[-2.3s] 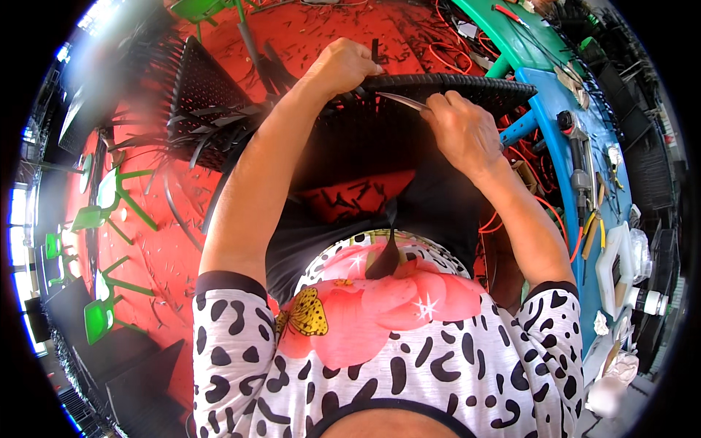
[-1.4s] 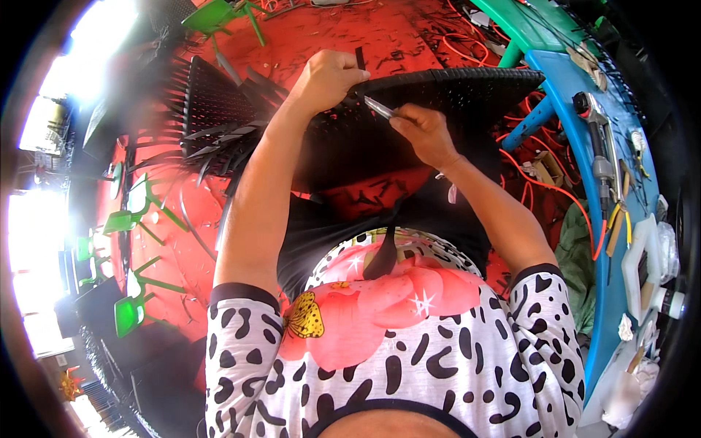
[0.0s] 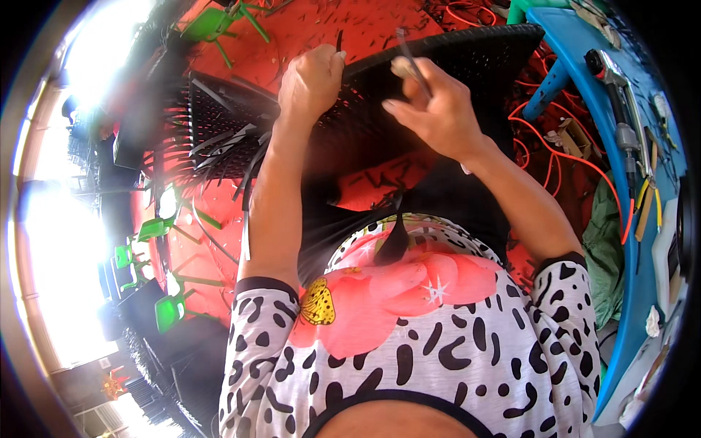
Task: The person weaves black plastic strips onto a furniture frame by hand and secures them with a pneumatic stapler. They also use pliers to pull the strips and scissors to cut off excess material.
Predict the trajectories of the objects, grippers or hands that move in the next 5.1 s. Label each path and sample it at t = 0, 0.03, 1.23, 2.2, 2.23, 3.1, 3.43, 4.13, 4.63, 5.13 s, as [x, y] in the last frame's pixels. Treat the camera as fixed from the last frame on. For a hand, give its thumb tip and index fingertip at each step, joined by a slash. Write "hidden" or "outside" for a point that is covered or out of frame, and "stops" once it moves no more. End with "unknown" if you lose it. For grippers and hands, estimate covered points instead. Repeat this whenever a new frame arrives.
black woven furniture frame: [348, 107] [347, 108] [354, 124] [356, 117] [356, 116] [358, 121] [361, 120] [332, 118] [354, 126] [364, 129]
slim metal blade tool: [414, 66] [397, 59] [336, 47] [365, 13] [366, 15] [379, 9] hidden hidden hidden hidden
black plastic strip: [338, 43] [336, 43] hidden [331, 62] [334, 62] [344, 59] [344, 59] [321, 41] [307, 32] [296, 63]
left hand: [343, 50]/[330, 63] [342, 50]/[330, 63] [361, 51]/[365, 48] [362, 60]/[357, 63] [361, 63]/[356, 65] [356, 92]/[355, 57] [326, 88]/[325, 57] [290, 36]/[301, 26] [323, 67]/[319, 51] [356, 82]/[350, 81]
right hand: [389, 101]/[397, 70] [380, 95]/[387, 62] [367, 69]/[357, 29] [377, 41]/[380, 28] [376, 36]/[380, 24] [374, 33]/[386, 32] [536, 48]/[537, 42] [498, 46]/[494, 16] [330, 51]/[343, 46] [348, 54]/[356, 77]

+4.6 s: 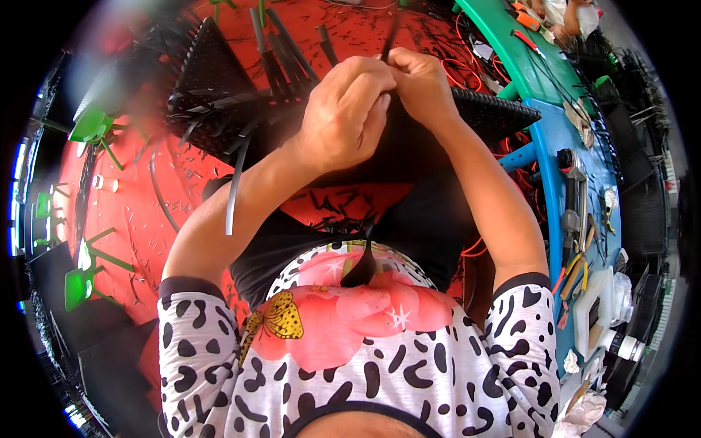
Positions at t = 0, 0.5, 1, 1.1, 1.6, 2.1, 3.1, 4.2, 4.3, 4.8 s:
black woven furniture frame: [367, 148] [363, 153] [356, 170] [355, 173] [368, 166] [372, 154] [378, 153] [373, 155] stops
black plastic strip: [388, 46] [412, 78] [370, 96] [357, 69] [372, 85] [383, 97] [386, 95] [385, 100] [385, 101] [392, 149]
left hand: [376, 83]/[390, 69] [376, 107]/[370, 104] [379, 121]/[373, 109] [379, 125]/[372, 112] [384, 130]/[369, 112] [376, 133]/[366, 118] [376, 137]/[364, 122] [368, 131]/[365, 115] [370, 129]/[367, 113] [374, 119]/[378, 102]
right hand: [372, 69]/[381, 70] [405, 85]/[397, 107] [397, 101]/[416, 132] [381, 83]/[396, 100] [368, 63]/[376, 27] [415, 81]/[393, 67] [382, 84]/[368, 79] [397, 111]/[368, 75] [400, 119]/[388, 79] [407, 199]/[409, 191]

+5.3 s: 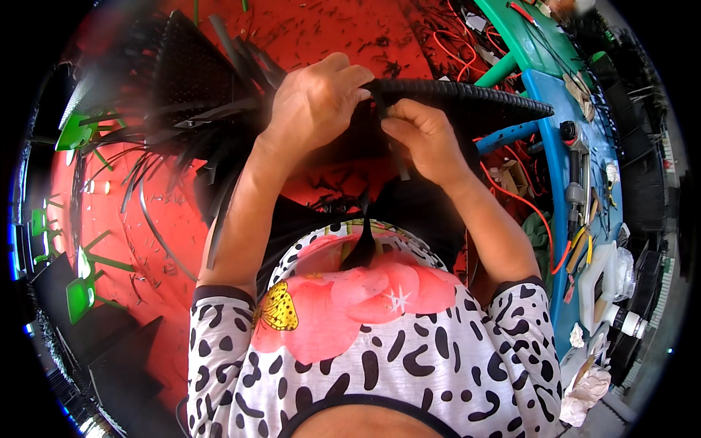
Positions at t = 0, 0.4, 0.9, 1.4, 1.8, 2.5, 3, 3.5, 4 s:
black woven furniture frame: [356, 129] [355, 135] [345, 134] [345, 136] [346, 139] [347, 143] [348, 143] [348, 144] [347, 148]
black plastic strip: [383, 115] [379, 116] [389, 80] [392, 88] [388, 94] [398, 96] stops
right hand: [380, 122]/[392, 126] [378, 134]/[391, 131] [390, 89]/[402, 47] [392, 94]/[414, 79] [387, 93]/[397, 90] [391, 100]/[413, 95] [400, 99]/[413, 97] [394, 97]/[404, 99] [387, 98]/[400, 91]

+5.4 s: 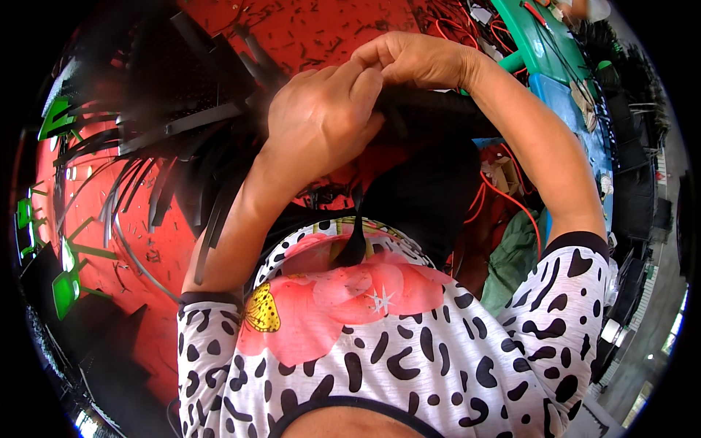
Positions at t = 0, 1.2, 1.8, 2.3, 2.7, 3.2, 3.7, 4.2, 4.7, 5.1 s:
black woven furniture frame: [378, 126] [378, 120] [374, 121] [357, 118] [356, 115] [345, 118] [324, 116] [327, 98] [331, 95] [336, 112]
black plastic strip: [394, 120] hidden [376, 61] [376, 57] [373, 58] [372, 53] [374, 55] [369, 45] [384, 16] [417, 8]
left hand: [365, 112]/[375, 79] [382, 137]/[379, 83] [370, 100]/[366, 79] [348, 88]/[358, 71] [360, 87]/[363, 69] [382, 78]/[348, 79] [348, 11]/[345, 18] [400, 206]/[399, 176] [393, 180]/[398, 169] [363, 51]/[344, 31]
right hand: [369, 89]/[346, 85] [365, 77]/[347, 70] [367, 62]/[352, 46] [366, 46]/[370, 32] [364, 43]/[366, 28] [364, 42]/[365, 29] [367, 40]/[371, 20] [369, 52]/[352, 29] [366, 38]/[366, 30] [393, 17]/[383, 18]

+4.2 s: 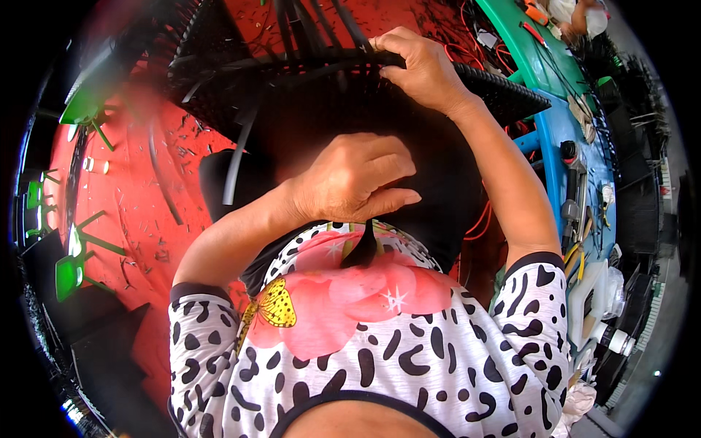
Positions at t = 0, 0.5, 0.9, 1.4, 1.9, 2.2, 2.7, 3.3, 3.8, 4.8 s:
black woven furniture frame: [345, 104] [349, 102] [352, 117] [355, 152] [385, 152] [392, 139] [391, 129] [385, 128] [381, 125] [297, 128]
black plastic strip: [383, 58] [397, 33] [424, 25] [425, 61] [439, 66] [405, 77] [377, 75] [378, 81] [381, 81] hidden
left hand: [409, 197]/[408, 168] [402, 179]/[407, 168] [378, 63]/[362, 45] [392, 123]/[374, 96] [403, 123]/[381, 103] [389, 112]/[374, 103] [375, 122]/[389, 99] [372, 120]/[396, 95] [363, 115]/[395, 91] [372, 126]/[385, 108]
right hand: [383, 64]/[369, 43] [380, 52]/[381, 45] [404, 33]/[396, 34] [425, 70]/[418, 97] [435, 81]/[436, 106] [395, 19]/[397, 40] [361, 62]/[376, 68] [392, 85]/[368, 79] [379, 80]/[364, 79] [392, 126]/[400, 103]

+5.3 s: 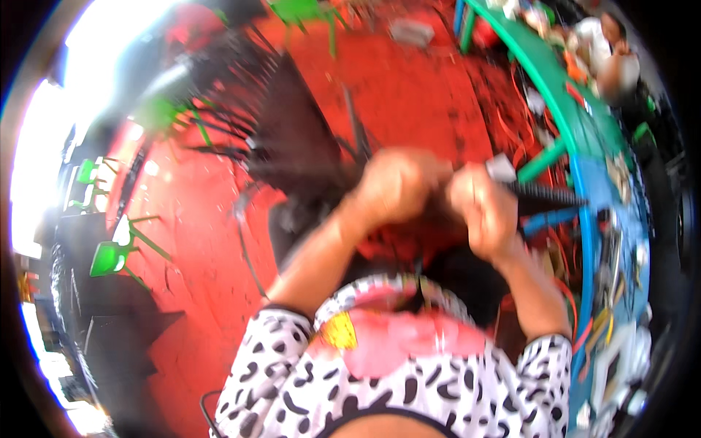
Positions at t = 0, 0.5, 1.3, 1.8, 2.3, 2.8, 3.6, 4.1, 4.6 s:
black woven furniture frame: [350, 186] [430, 204] [429, 194] [433, 180] [435, 175] [441, 180] [430, 203] [437, 202] [443, 200]
gray pneumatic stapler: [609, 246] [609, 246] [609, 246] [609, 246] [609, 246] [610, 231] [534, 217] [525, 215] [525, 213]
left hand: [430, 183]/[444, 169] [435, 181]/[433, 165] [429, 170]/[435, 154] [431, 148]/[434, 135] [426, 139]/[425, 126] [443, 162]/[444, 150] [446, 164]/[458, 149] unknown
right hand: [464, 189]/[463, 197] [445, 123]/[449, 123] [458, 143]/[464, 114] [489, 166]/[497, 138] [594, 204]/[614, 197] [603, 246]/[610, 248] [529, 271]/[531, 264] [524, 263]/[526, 262] [522, 258]/[525, 261]

